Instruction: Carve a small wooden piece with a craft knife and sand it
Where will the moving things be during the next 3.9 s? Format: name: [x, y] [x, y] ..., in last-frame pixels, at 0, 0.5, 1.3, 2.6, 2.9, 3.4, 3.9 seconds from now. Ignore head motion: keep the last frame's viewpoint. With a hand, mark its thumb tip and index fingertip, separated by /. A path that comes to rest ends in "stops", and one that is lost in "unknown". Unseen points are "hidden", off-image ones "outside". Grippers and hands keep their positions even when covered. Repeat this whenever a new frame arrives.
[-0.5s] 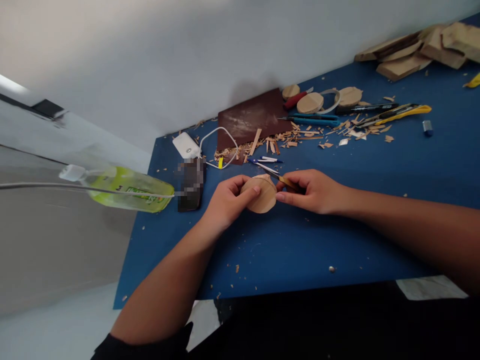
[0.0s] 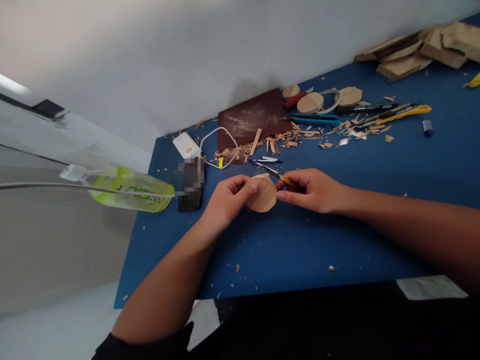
slim yellow craft knife: [285, 180] [280, 193] [276, 194] [277, 193] [279, 185] [276, 201] [278, 188]
left hand: [260, 185]/[259, 188] [278, 220]/[265, 186] [276, 219]/[271, 186] [274, 225]/[269, 197] [272, 215]/[264, 191] [279, 224]/[269, 194] [277, 215]/[266, 192]
right hand: [275, 197]/[280, 197] [276, 208]/[280, 206] [277, 203]/[283, 208] [276, 199]/[290, 202] [278, 190]/[292, 197] [275, 207]/[289, 213] [278, 193]/[291, 198]

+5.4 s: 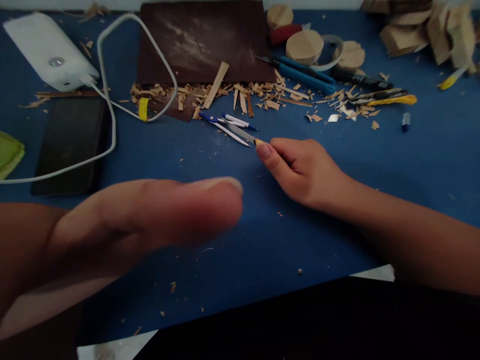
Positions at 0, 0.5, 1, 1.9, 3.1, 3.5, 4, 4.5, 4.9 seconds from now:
round wooden disc: hidden hidden [44, 194] [124, 189] [239, 230] [230, 210] [226, 210] [221, 200] [222, 200]
slim yellow craft knife: [257, 143] [255, 146] [263, 136] [289, 159] [271, 185] [279, 173] [282, 161] [252, 171] [245, 181]
right hand: [255, 149]/[278, 173] [255, 152]/[285, 175] [261, 146]/[282, 172] [248, 187]/[249, 177] [249, 243]/[247, 207] [248, 221]/[241, 195] [258, 176]/[247, 187] [257, 188]/[249, 188] [251, 194]/[254, 195]

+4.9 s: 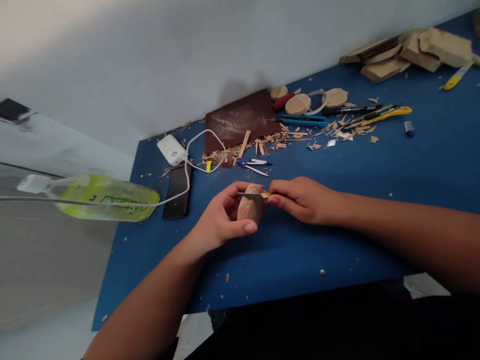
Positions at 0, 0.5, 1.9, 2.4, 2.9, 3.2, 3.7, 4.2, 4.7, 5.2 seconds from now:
round wooden disc: [251, 205] [246, 205] [240, 199] [241, 200] [243, 196] [248, 203] [249, 210] [244, 203] [244, 207] [248, 212]
slim yellow craft knife: [265, 196] [265, 188] [270, 183] [269, 187] [270, 181] [272, 180] [269, 195] [278, 169] [273, 177] [269, 199]
left hand: [256, 231]/[260, 191] [252, 222]/[255, 192] [263, 212]/[247, 182] [265, 218]/[246, 184] [243, 187]/[248, 182] [254, 200]/[255, 186] [259, 208]/[259, 192] [251, 200]/[251, 184] [252, 203]/[253, 189] [257, 210]/[260, 195]
right hand: [268, 202]/[273, 205] [267, 193]/[274, 196] [271, 187]/[268, 190] [268, 198]/[275, 190] [268, 191]/[272, 193] [271, 188]/[278, 193] [269, 197]/[279, 197] [277, 173]/[288, 175] [271, 186]/[279, 193] [268, 205]/[279, 206]

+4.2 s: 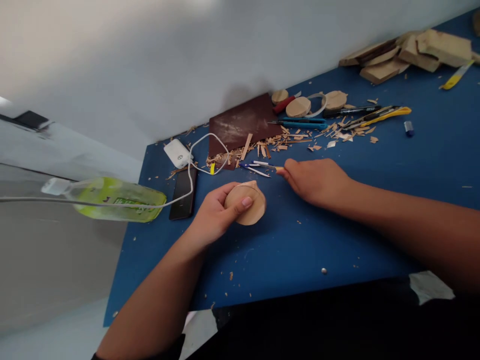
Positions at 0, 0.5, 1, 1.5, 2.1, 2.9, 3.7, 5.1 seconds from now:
round wooden disc: [246, 203] [245, 207] [249, 211] [246, 210] [250, 215] [249, 211] [248, 208] [250, 212]
slim yellow craft knife: [278, 170] [273, 178] [270, 199] [270, 188] [270, 200] [271, 192] stops
left hand: [252, 200]/[252, 185] [253, 203]/[254, 190] [258, 210]/[261, 195] [251, 204]/[256, 192] [256, 211]/[259, 200] [255, 206]/[258, 196] [254, 203]/[257, 190] [258, 209]/[258, 195]
right hand: [277, 174]/[289, 176] [271, 186]/[280, 193] [268, 205]/[280, 206] [268, 191]/[279, 188] [267, 202]/[277, 198] [267, 195]/[278, 191] [269, 201]/[281, 204] [268, 200]/[279, 202]

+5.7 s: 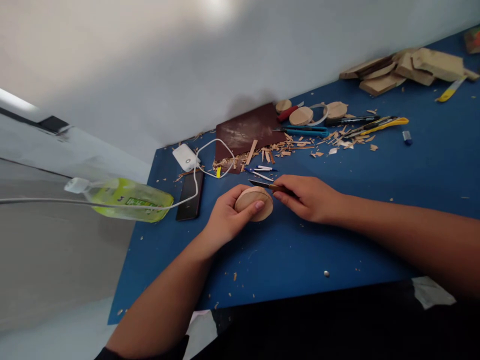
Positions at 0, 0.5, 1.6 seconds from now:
slim yellow craft knife: [274, 187] [273, 191] [278, 174]
right hand: [276, 197]/[274, 195] [275, 199]/[273, 197] [280, 184]/[283, 186]

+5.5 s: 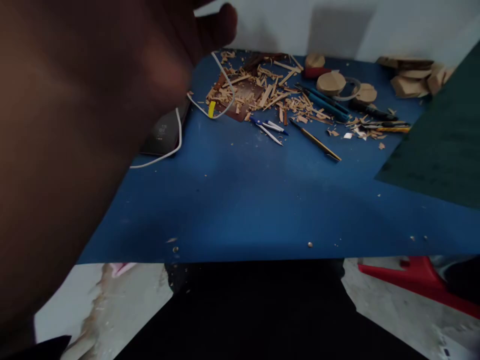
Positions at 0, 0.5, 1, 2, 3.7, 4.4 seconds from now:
round wooden disc: hidden hidden outside hidden [252, 129] [283, 107]
reddish-brown sandpaper sheet: hidden hidden [311, 217] [271, 161] stops

